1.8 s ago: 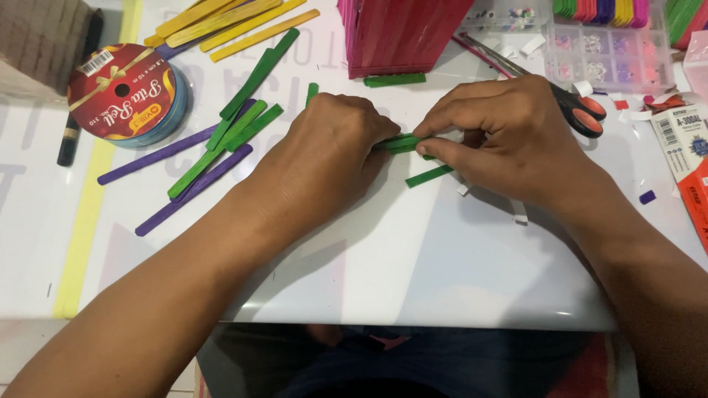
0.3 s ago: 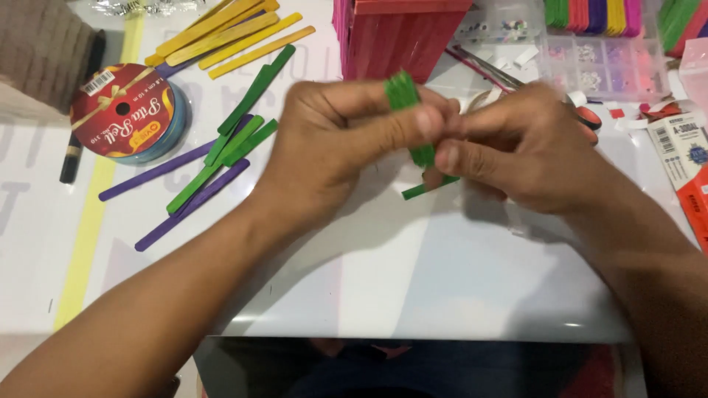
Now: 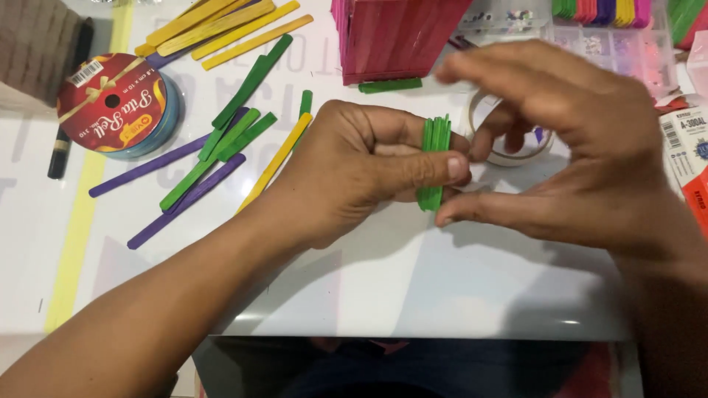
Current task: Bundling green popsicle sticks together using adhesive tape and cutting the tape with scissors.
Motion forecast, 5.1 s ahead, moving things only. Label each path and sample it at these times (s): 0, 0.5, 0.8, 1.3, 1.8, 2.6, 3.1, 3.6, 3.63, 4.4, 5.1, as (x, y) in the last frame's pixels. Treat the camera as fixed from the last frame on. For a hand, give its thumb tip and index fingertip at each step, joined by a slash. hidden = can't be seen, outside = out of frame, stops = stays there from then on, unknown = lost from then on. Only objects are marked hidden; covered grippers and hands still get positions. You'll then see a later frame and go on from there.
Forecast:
bundle of short green popsicle sticks: (434, 164) (427, 161) (437, 186) (350, 74) (386, 115) (407, 148) (402, 132) (393, 123) (393, 125) (403, 147) (409, 154)
short green popsicle stick: (428, 184) (428, 184) (428, 184) (428, 184) (457, 122) hidden hidden hidden hidden hidden hidden
short green popsicle stick: hidden hidden hidden (448, 164) (459, 121) (422, 110) (447, 88) (418, 113) (416, 117) (416, 147) hidden
left hand: (465, 166)/(464, 164) (451, 163)/(455, 160) (456, 200)/(469, 177) (379, 66)/(360, 17) (412, 122)/(401, 34) (429, 160)/(439, 128) (416, 136)/(427, 100) (411, 118)/(420, 89) (412, 122)/(421, 92) (423, 150)/(438, 125) (436, 160)/(446, 144)
right hand: (431, 222)/(454, 62) (404, 223)/(424, 96) (401, 247)/(437, 140) (443, 183)/(440, 145) (463, 135)/(467, 116) (421, 134)/(456, 53) (461, 96)/(486, 109) (421, 167)/(437, 147) (422, 169)/(438, 150) (406, 203)/(413, 105) (400, 200)/(396, 96)

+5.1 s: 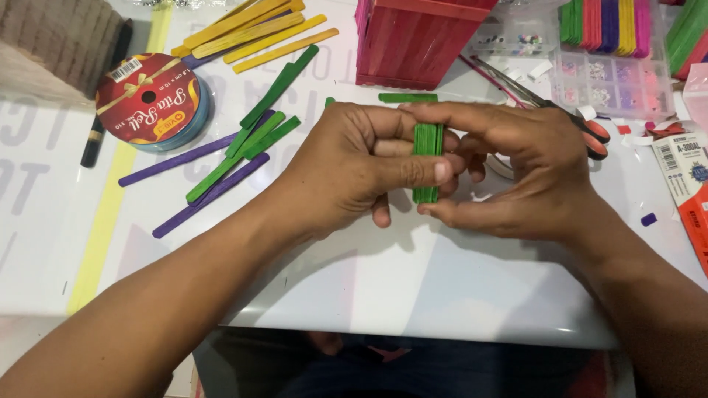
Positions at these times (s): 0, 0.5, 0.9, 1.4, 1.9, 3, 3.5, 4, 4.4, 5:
bundle of short green popsicle sticks: (427, 163) (381, 84) (383, 92) (384, 102) (408, 123) (423, 162) (391, 92) (295, 10) (331, 35) (398, 112)
short green popsicle stick: (407, 97) (416, 121) (422, 136) (437, 135) (424, 114) hidden hidden hidden hidden hidden
short green popsicle stick: (341, 176) (341, 176) (341, 176) (341, 176) hidden hidden hidden (327, 183) (393, 176) (425, 110)
left hand: (455, 168)/(462, 155) (407, 85)/(396, 7) (413, 94)/(402, 26) (411, 101)/(407, 46) (432, 129)/(431, 92) (444, 167)/(453, 148) (425, 116)/(431, 80) (319, 4)/outside (367, 41)/(350, 0) (429, 129)/(430, 80)
right hand: (415, 205)/(418, 108) (439, 141)/(420, 106) (436, 146)/(416, 111) (458, 141)/(461, 144) (435, 129)/(446, 125) (409, 209)/(421, 111) (428, 188)/(441, 61) (355, 185)/(327, 166) (428, 160)/(427, 164) (434, 124)/(448, 100)

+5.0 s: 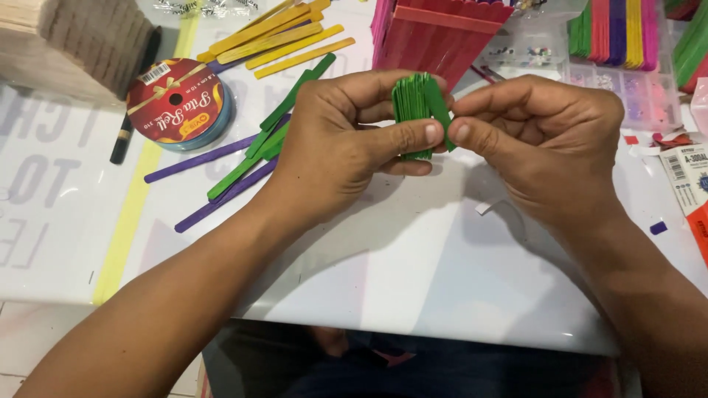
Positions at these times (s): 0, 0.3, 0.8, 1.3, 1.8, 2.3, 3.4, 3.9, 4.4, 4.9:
bundle of short green popsicle sticks: (413, 116) (423, 126) (423, 144) (437, 162) (439, 178) (445, 189) (425, 164) (434, 177) (437, 166) (445, 181)
left hand: (442, 132)/(443, 87) (450, 145)/(454, 111) (451, 154)/(453, 136) (465, 178)/(471, 164) (466, 190)/(475, 169) (465, 198)/(482, 187) (449, 182)/(461, 164) (450, 202)/(468, 181) (462, 185)/(473, 159) (462, 194)/(478, 187)
right hand: (446, 129)/(460, 106) (435, 138)/(468, 147) (426, 195)/(437, 95) (418, 232)/(430, 98) (406, 220)/(420, 127) (410, 223)/(426, 139) (441, 244)/(425, 87) (450, 212)/(449, 133) (420, 241)/(430, 112) (411, 216)/(423, 137)

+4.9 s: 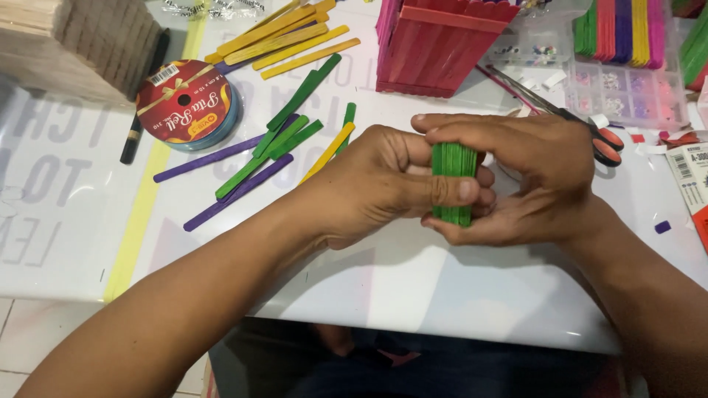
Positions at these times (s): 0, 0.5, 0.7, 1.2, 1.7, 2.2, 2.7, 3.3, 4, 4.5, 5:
bundle of short green popsicle sticks: (454, 182) (460, 179) (457, 186) (421, 129) (304, 11) (304, 9) (413, 104) (418, 119) (428, 137) (433, 145) (435, 146)
long green popsicle stick: (295, 140) (295, 140) (295, 140) (295, 140) (295, 140) (302, 158) (463, 83) (441, 108) (450, 128) (450, 135) (451, 141)
left hand: (472, 195)/(487, 188) (469, 190)/(488, 176) (473, 194)/(488, 188) (447, 145)/(456, 130) outside/(268, 5) outside/(265, 10) (441, 115)/(457, 94) (440, 128)/(443, 126) (454, 145)/(448, 154) (457, 153)/(457, 155) (459, 155)/(471, 139)
right hand: (420, 217)/(432, 138) (419, 204)/(438, 129) (415, 211)/(435, 139) (441, 232)/(457, 70) (367, 177)/(343, 154) (333, 136)/(335, 139) (471, 104)/(464, 100) (446, 128)/(454, 113) (437, 140)/(471, 82) (443, 148)/(463, 95) (441, 163)/(454, 93)

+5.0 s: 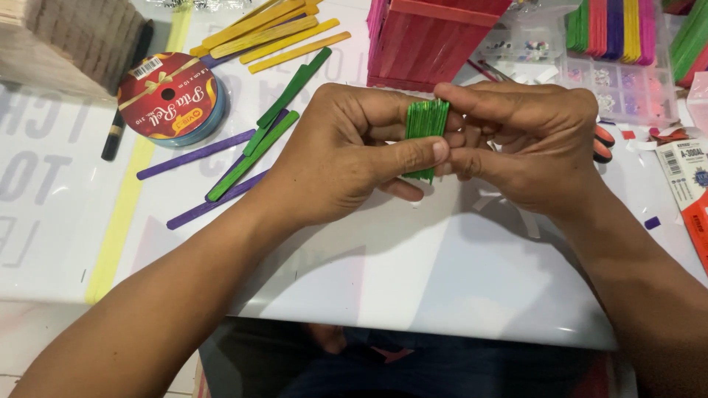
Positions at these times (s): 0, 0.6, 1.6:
bundle of short green popsicle sticks: (424, 140) (416, 132) (389, 94)
long green popsicle stick: (439, 135) (431, 128) (462, 113)
left hand: (447, 149)/(459, 133) (441, 137)/(450, 124) (427, 103)/(424, 89)
right hand: (430, 158)/(443, 86) (427, 165)/(439, 78) (454, 111)/(477, 101)

